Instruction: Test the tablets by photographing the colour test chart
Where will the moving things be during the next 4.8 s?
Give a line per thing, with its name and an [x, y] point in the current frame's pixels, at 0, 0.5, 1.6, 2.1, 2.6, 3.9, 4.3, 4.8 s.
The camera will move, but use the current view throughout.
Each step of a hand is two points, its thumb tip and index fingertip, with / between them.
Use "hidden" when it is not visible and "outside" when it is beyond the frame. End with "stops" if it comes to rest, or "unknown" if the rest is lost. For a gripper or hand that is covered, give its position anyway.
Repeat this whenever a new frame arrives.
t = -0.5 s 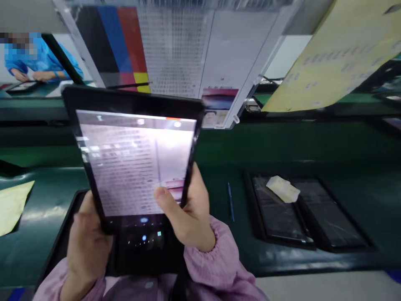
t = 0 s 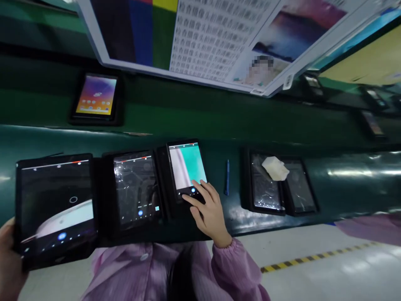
black tablet: [70, 191] [53, 198] [62, 199] stops
white foam block: [275, 168] [275, 168] [275, 168] [274, 170] [216, 132] [197, 132] [276, 124] [224, 123]
right hand: [193, 202]/[183, 195] [137, 223]/[130, 209] [246, 172]/[263, 161] [268, 172]/[277, 167] [217, 142]/[226, 126] [198, 143]/[204, 127] [269, 132]/[270, 117] [224, 129]/[235, 112]

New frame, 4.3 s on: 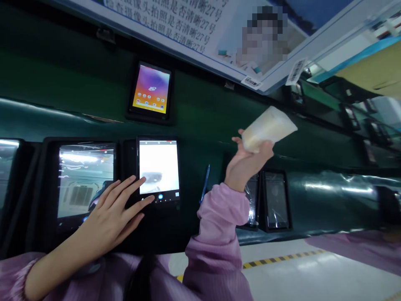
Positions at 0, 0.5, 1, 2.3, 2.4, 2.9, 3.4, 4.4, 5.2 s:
white foam block: [268, 130] [213, 119] [189, 126] [180, 129] [176, 128] [81, 132] [72, 130] outside outside
left hand: [141, 209]/[152, 196] [142, 210]/[153, 198] [147, 210]/[158, 198] [117, 209]/[130, 198] [94, 215]/[105, 205] [74, 230]/[83, 218] [78, 229]/[87, 216] outside outside
right hand: [258, 138]/[263, 119] [206, 126]/[221, 105] [199, 133]/[185, 113] [193, 136]/[174, 124] [191, 136]/[172, 123] [125, 135]/[81, 132] [119, 132]/[80, 130] outside outside

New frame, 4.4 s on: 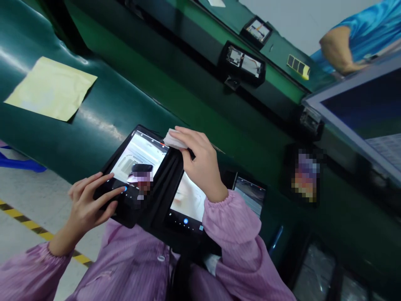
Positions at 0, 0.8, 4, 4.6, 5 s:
black tablet: [138, 167] [138, 167] [138, 167] [231, 121] [290, 152]
black tablet: [190, 201] [190, 201] [190, 201] [261, 150] [317, 174]
black tablet: [249, 196] [249, 196] [249, 196] [303, 177] [350, 200]
white foam block: [175, 140] [174, 138] [210, 295] [239, 189] [303, 268]
right hand: [190, 145]/[167, 135] [187, 144]/[164, 133] [210, 260]/[199, 250] [243, 168]/[242, 175] [319, 244]/[315, 244]

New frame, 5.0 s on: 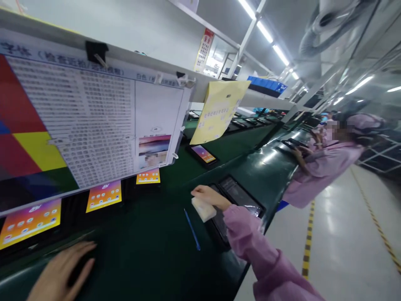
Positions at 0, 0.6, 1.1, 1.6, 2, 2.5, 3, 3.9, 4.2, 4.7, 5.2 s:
black tablet: [204, 155] [207, 152] [204, 147] [189, 178] [99, 296] outside outside [105, 294] [105, 294] [103, 297] [102, 298]
white foam block: [204, 208] [206, 200] stops
left hand: [88, 262]/[90, 244] [128, 224]/[128, 214] unknown
right hand: [189, 192]/[190, 193] [211, 153]/[211, 155] [203, 146]/[202, 148] [194, 211]/[193, 204] outside [98, 271]/[97, 251] [105, 265]/[96, 251] [107, 261]/[94, 247] [110, 266]/[98, 252] [106, 266]/[97, 250] [106, 267]/[97, 249]

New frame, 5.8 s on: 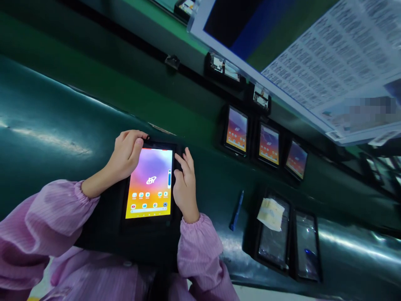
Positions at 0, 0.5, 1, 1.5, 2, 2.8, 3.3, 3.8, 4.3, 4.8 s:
black tablet: [150, 182] [150, 183] [151, 183] [154, 185] [150, 188] [148, 191] [147, 191] [145, 192] [146, 199] [143, 218]
left hand: [140, 138]/[147, 138] [139, 138]/[147, 139] [139, 139]/[147, 139] [139, 138]/[147, 138] [135, 135]/[147, 137] [115, 130]/[133, 140] [115, 127]/[132, 138] [131, 133]/[134, 141] [129, 160]/[134, 161] [108, 192]/[126, 196]
right hand: [178, 169]/[173, 153] [163, 198]/[175, 157] [178, 178]/[179, 158] [165, 184]/[168, 163] unknown

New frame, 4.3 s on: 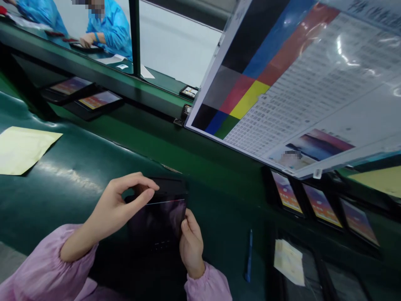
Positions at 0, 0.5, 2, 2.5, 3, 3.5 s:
black tablet: [158, 222] [157, 234] [228, 188] [238, 197] [240, 193] [244, 194]
left hand: [152, 189]/[155, 190] [142, 206]/[152, 208] [194, 243]/[170, 209] [199, 250]/[174, 218] [203, 250]/[174, 218] [185, 263]/[175, 218]
right hand: [184, 216]/[175, 207] [182, 221]/[172, 213] [294, 238]/[262, 203] [350, 274]/[282, 220] [331, 265]/[277, 211] [329, 263]/[271, 213]

